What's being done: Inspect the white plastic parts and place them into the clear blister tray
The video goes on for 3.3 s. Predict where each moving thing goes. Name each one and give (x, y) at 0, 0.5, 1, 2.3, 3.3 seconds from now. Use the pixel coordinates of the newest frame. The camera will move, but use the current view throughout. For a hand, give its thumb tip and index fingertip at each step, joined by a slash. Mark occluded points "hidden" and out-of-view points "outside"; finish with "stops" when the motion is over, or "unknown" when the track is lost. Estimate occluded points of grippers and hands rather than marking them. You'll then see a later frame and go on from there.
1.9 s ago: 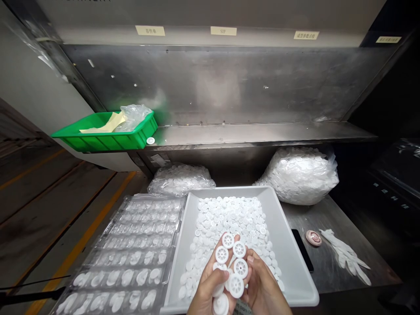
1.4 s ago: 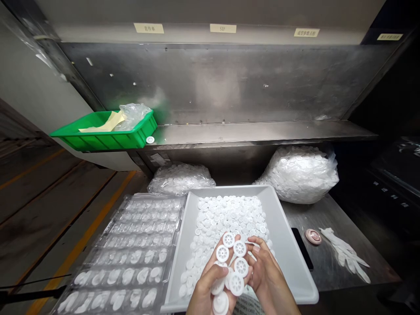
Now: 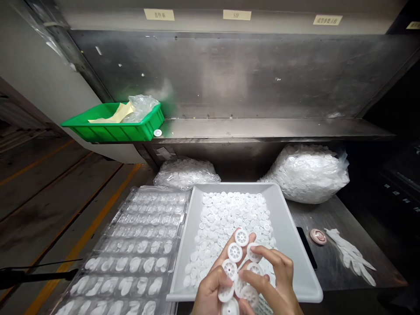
left hand: (232, 280)/(235, 230) (231, 276)/(237, 227) (227, 275)/(238, 227) (236, 272)/(236, 234) (235, 265)/(238, 229)
right hand: (254, 291)/(241, 282) (250, 292)/(246, 282) (247, 291)/(245, 281) (262, 288)/(259, 266) (258, 276)/(255, 265)

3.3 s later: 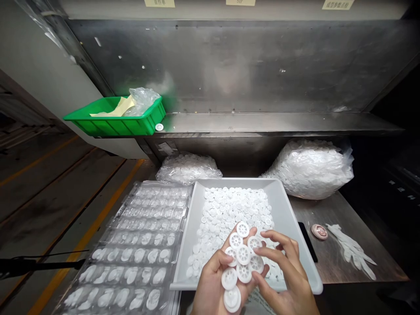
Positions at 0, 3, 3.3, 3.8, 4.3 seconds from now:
bunch of white plastic wheels: (241, 259) (236, 253) stops
left hand: (237, 256)/(239, 222) (228, 266)/(229, 221) (228, 262)/(234, 223) (227, 261)/(229, 222) (226, 250)/(233, 222)
right hand: (259, 267)/(256, 256) (257, 293)/(253, 297) (251, 283)/(253, 288) (251, 281)/(254, 286) (246, 306)/(238, 308)

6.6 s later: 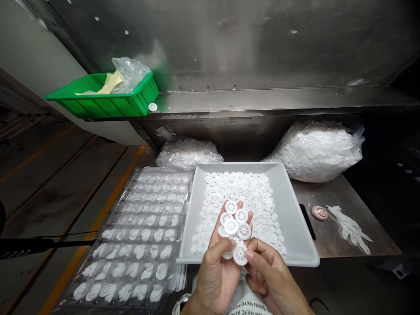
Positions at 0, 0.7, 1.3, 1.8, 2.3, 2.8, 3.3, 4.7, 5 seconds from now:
bunch of white plastic wheels: (235, 230) (236, 225) (249, 219) (247, 226) (231, 230) (221, 227) (228, 229) (233, 233) (232, 232)
bunch of white plastic wheels: hidden hidden hidden hidden (253, 220) (261, 226) hidden hidden hidden
left hand: (234, 239)/(226, 206) (238, 225)/(228, 202) (247, 225)/(236, 196) (224, 212)/(225, 199) (228, 215)/(232, 211) (220, 214)/(219, 209) (225, 216)/(227, 205) (225, 220)/(232, 202) (224, 219)/(233, 201)
right hand: (247, 250)/(251, 264) (266, 217)/(259, 200) (259, 199)/(246, 187) (250, 220)/(255, 201) (241, 222)/(251, 213) (260, 207)/(258, 217) (235, 225)/(230, 215) (251, 237)/(242, 234) (249, 244)/(242, 240)

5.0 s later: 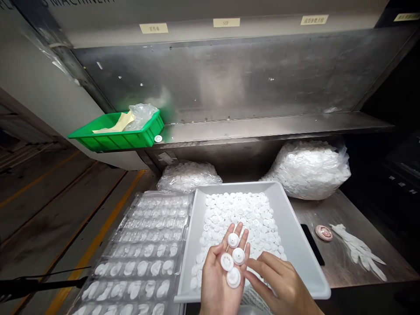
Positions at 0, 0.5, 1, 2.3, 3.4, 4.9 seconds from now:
bunch of white plastic wheels: (233, 259) (238, 259) (236, 264) (233, 260) (229, 259) (124, 251)
bunch of white plastic wheels: hidden hidden (256, 264) (264, 275) (259, 277) hidden
left hand: (225, 245)/(233, 225) (227, 245)/(239, 226) (227, 245)/(239, 226) (216, 246)/(232, 229) (209, 248)/(226, 228) (119, 238)/(120, 237)
right hand: (250, 272)/(244, 267) (240, 271)/(238, 277) (239, 256)/(237, 264) (256, 252)/(253, 262) (253, 253)/(250, 262) unknown

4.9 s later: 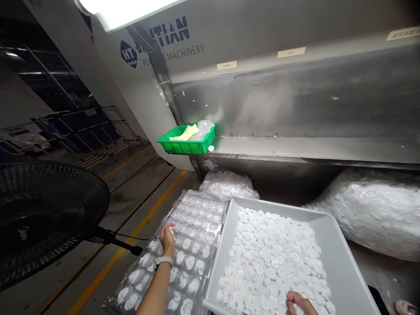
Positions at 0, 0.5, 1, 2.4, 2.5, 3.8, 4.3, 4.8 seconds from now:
bunch of white plastic wheels: hidden hidden (303, 310) (278, 268) (281, 276) (289, 290) (291, 290) (289, 283)
left hand: (171, 220)/(171, 220) (169, 222)/(169, 221) (180, 225)/(176, 222) (275, 253)/(275, 239) (280, 257)/(281, 242) (283, 269)/(283, 258) (287, 278)/(282, 261) (290, 284)/(280, 258)

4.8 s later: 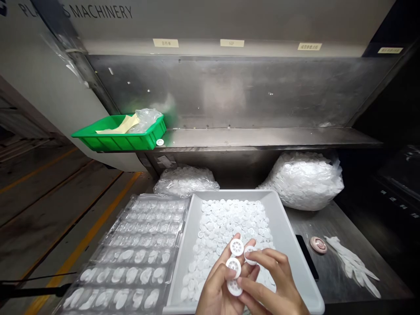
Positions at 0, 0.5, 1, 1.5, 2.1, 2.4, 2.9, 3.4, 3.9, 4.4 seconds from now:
left hand: (236, 266)/(233, 243) (228, 261)/(230, 240) (231, 264)/(231, 241) (234, 268)/(232, 242) (234, 266)/(232, 240) (239, 270)/(236, 241) (236, 266)/(234, 240) (234, 269)/(234, 241) (238, 274)/(237, 246) (239, 271)/(232, 251)
right hand: (248, 284)/(240, 286) (263, 283)/(247, 282) (266, 285)/(251, 285) (268, 287)/(253, 288) (267, 282)/(256, 279) (258, 271)/(249, 249) (266, 263)/(262, 260) (250, 291)/(245, 272) (255, 274)/(253, 259) (256, 275)/(254, 258)

